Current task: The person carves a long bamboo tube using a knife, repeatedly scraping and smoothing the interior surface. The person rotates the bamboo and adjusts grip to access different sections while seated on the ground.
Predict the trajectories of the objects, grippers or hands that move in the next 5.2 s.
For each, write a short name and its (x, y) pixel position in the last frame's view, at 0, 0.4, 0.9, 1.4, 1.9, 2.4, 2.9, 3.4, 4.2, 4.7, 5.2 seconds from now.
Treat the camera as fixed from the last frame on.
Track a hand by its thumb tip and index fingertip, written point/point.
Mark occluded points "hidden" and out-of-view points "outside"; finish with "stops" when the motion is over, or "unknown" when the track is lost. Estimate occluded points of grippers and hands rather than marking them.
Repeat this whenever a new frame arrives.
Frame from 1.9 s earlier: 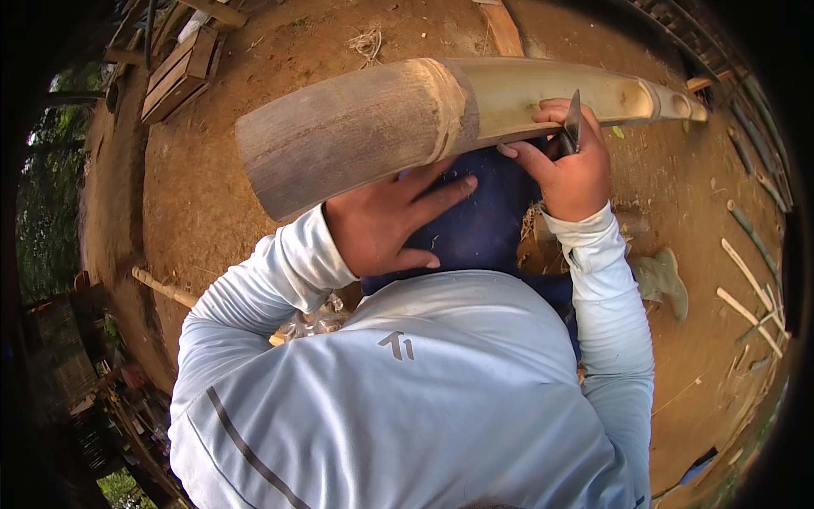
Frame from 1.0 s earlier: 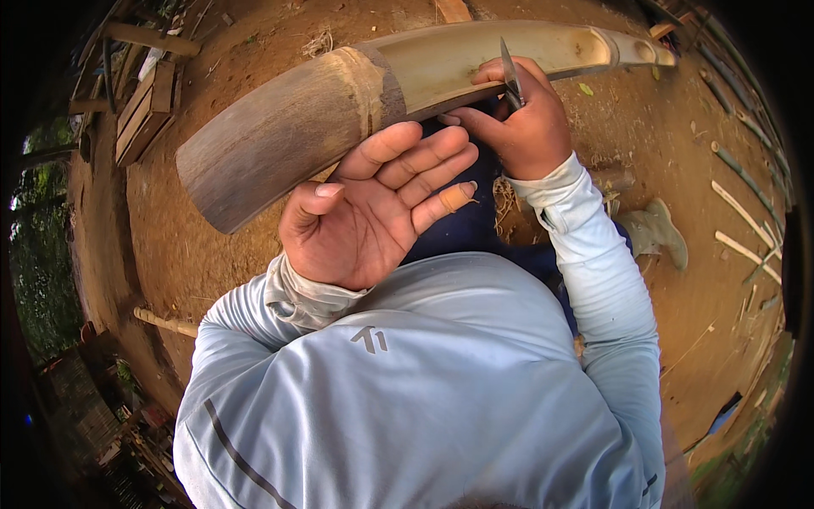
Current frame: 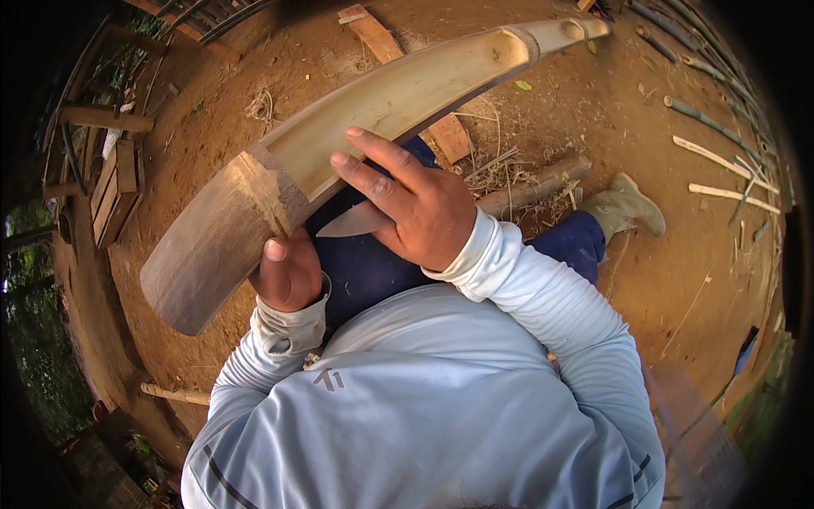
long carved bamboo tube: (382, 109) (369, 117) (378, 125) (386, 125) (385, 131) (388, 127) (385, 102) (326, 107) (363, 61) (319, 71) (319, 77)
small knife with dark handle: (371, 219) (353, 245) (447, 136) (415, 172) (490, 113) (493, 115) (514, 79) (433, 96) (433, 181) (519, 214) (510, 209)
left hand: (267, 241)/(244, 189) (254, 249)/(253, 186) (282, 272)/(252, 199) (280, 281)/(253, 203) (294, 286)/(257, 193) (296, 274)/(259, 186) (258, 256)/(234, 194) (101, 365)/(85, 271) (58, 219)/(98, 142) (111, 147)/(139, 151) (115, 162)/(142, 156)
right hand: (369, 213)/(339, 160) (358, 230)/(321, 187) (428, 157)/(436, 122) (408, 180)/(407, 148) (477, 128)/(475, 101) (480, 127)/(476, 101) (490, 89)/(508, 62) (419, 117)/(439, 85) (417, 203)/(432, 147) (501, 230)/(514, 211) (493, 226)/(506, 209)

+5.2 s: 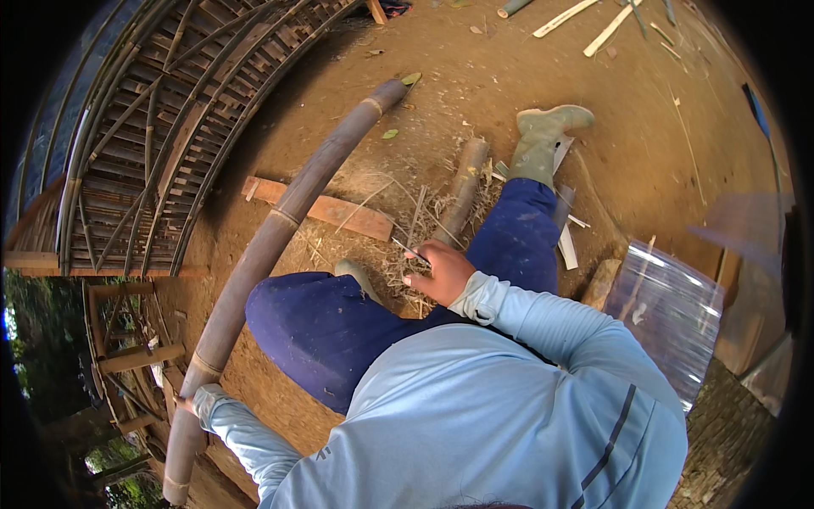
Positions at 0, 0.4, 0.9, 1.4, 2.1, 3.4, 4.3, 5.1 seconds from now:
long carved bamboo tube: (259, 255) (236, 262) (259, 303) (279, 256) (280, 264) (235, 332) (253, 340) (263, 347)
small knife with dark handle: (415, 255) (375, 231) (347, 223) (382, 181) (390, 150) (394, 221) (335, 282) (284, 346)
left hand: (167, 386)/(185, 375) (138, 441)/(132, 396) outside/(160, 471) (228, 482)/(160, 415) (256, 456)/(178, 375) (227, 490)/(153, 421) (244, 495)/(174, 422) (238, 485)/(181, 418)
right hand: (410, 278)/(415, 256) (348, 244)/(358, 241) (314, 224)/(324, 237) (353, 172)/(366, 194) (373, 143)/(379, 159) (378, 234)/(383, 220) (329, 275)/(335, 290) (282, 350)/(307, 351)

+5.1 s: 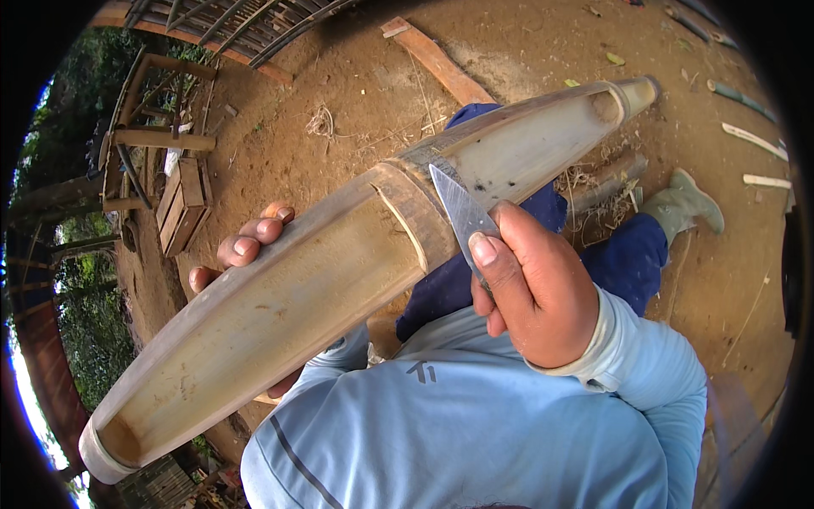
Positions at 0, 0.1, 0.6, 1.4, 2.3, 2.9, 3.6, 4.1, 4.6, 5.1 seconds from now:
small knife with dark handle: (474, 235) (479, 226) (498, 209) (477, 228) (456, 246) (559, 181) (551, 174) (549, 174) (549, 177) (572, 178)
left hand: (249, 387)/(207, 256) (245, 387)/(205, 256) (242, 372)/(209, 247) (228, 353)/(203, 238) (214, 333)/(197, 235) (207, 327)/(192, 241) (454, 282)/(366, 152) (478, 261)/(390, 134) (477, 267)/(395, 135) (477, 275)/(400, 141)
right hand: (476, 242)/(500, 261) (476, 244)/(501, 262) (488, 227)/(510, 254) (495, 216)/(519, 245) (463, 257)/(488, 275) (503, 213)/(532, 154) (497, 220)/(533, 144) (492, 219)/(531, 145) (494, 221)/(530, 150) (521, 208)/(554, 149)

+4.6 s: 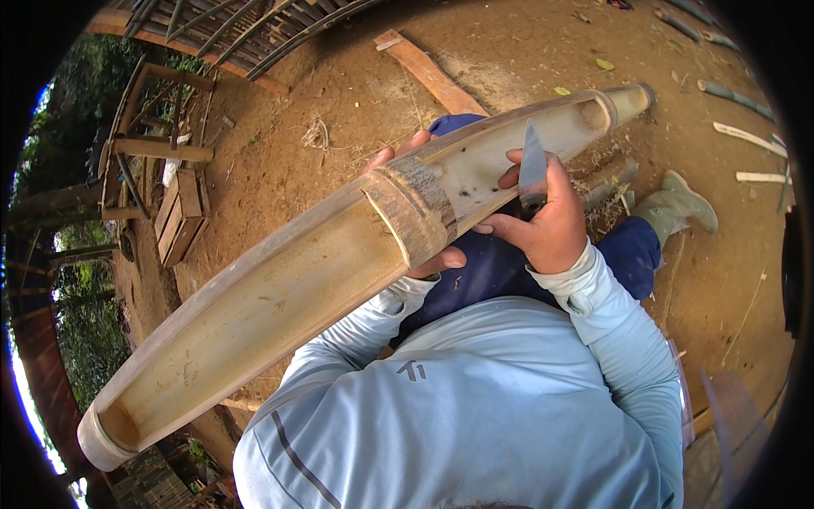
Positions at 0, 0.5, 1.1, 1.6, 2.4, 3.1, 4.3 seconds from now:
long carved bamboo tube: (412, 207) (412, 211) (416, 215) (415, 217) (446, 181) (416, 127) (469, 181)
small knife with dark handle: (533, 182) (556, 182) (565, 181) (565, 183) (598, 188) (583, 190) (597, 183)
left hand: (462, 271)/(383, 146) (463, 279)/(388, 151) (463, 282)/(393, 155) (463, 283)/(393, 157) (322, 355)/(241, 208) (221, 305)/(219, 151) (246, 279)/(234, 248)
right hand: (480, 226)/(514, 156) (507, 213)/(538, 154) (517, 208)/(547, 156) (518, 208)/(547, 157) (590, 180)/(589, 170) (584, 189)/(576, 171) (598, 179)/(590, 203)

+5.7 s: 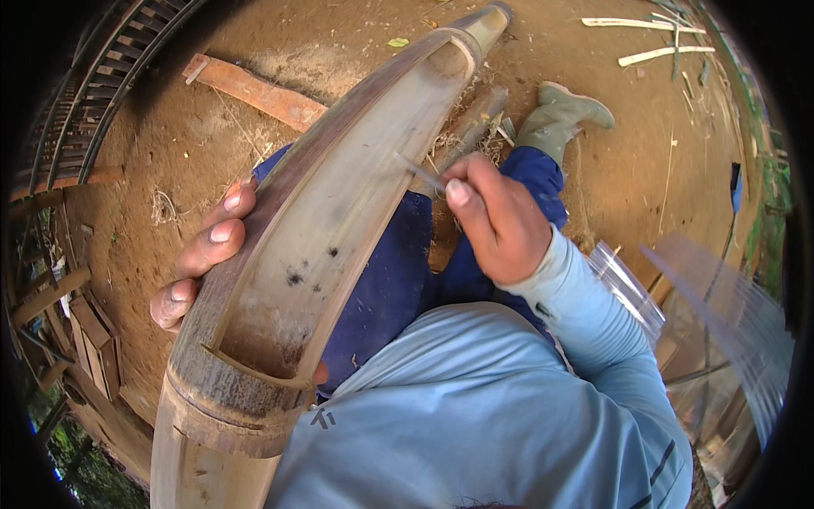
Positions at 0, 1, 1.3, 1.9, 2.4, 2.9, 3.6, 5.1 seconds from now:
long carved bamboo tube: (324, 216) (297, 219) (291, 225) (295, 247) (338, 247) (381, 257) (421, 284) (473, 250)
small knife with dark handle: (435, 182) (399, 196) (419, 158) (401, 207) (416, 218) (449, 190) (469, 193) (473, 187)
left hand: (338, 374)/(172, 295) (328, 361)/(187, 280) (331, 358)/(186, 281) (312, 429)/(139, 401) (355, 465)/(158, 489) (393, 480)/outside (413, 501)/outside (439, 504)/outside
right hand: (451, 193)/(456, 189) (424, 184)/(446, 196) (426, 169)/(446, 188) (416, 209)/(437, 222) (434, 249)/(448, 247) (462, 218)/(463, 226) (477, 238)/(475, 242) (501, 196)/(489, 208)

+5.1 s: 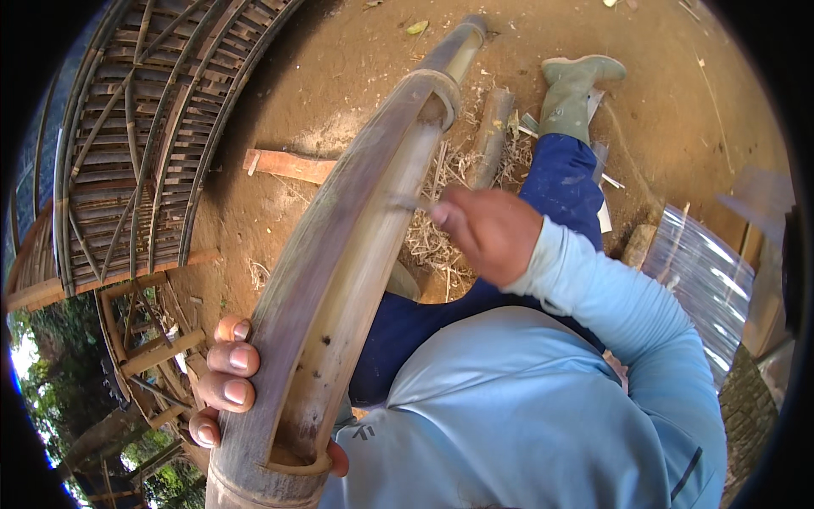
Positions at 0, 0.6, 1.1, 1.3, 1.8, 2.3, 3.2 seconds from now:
long carved bamboo tube: (341, 261) (318, 249) (314, 248) (314, 246) (312, 245) (313, 246) (319, 244)
small knife with dark handle: (420, 205) (415, 180) (414, 161) (404, 176) (410, 170) (415, 157) (423, 142)
left hand: (372, 464)/(197, 439) (344, 450)/(186, 407) (341, 446)/(185, 408) (338, 441)/(181, 398) (336, 446)/(181, 400) (334, 441)/(179, 393) (332, 455)/(184, 401)
right hand: (438, 203)/(453, 215) (430, 186)/(445, 196) (418, 180)/(438, 193) (417, 177)/(435, 192) (414, 181)/(434, 196) (423, 165)/(442, 180) (430, 150)/(445, 165)

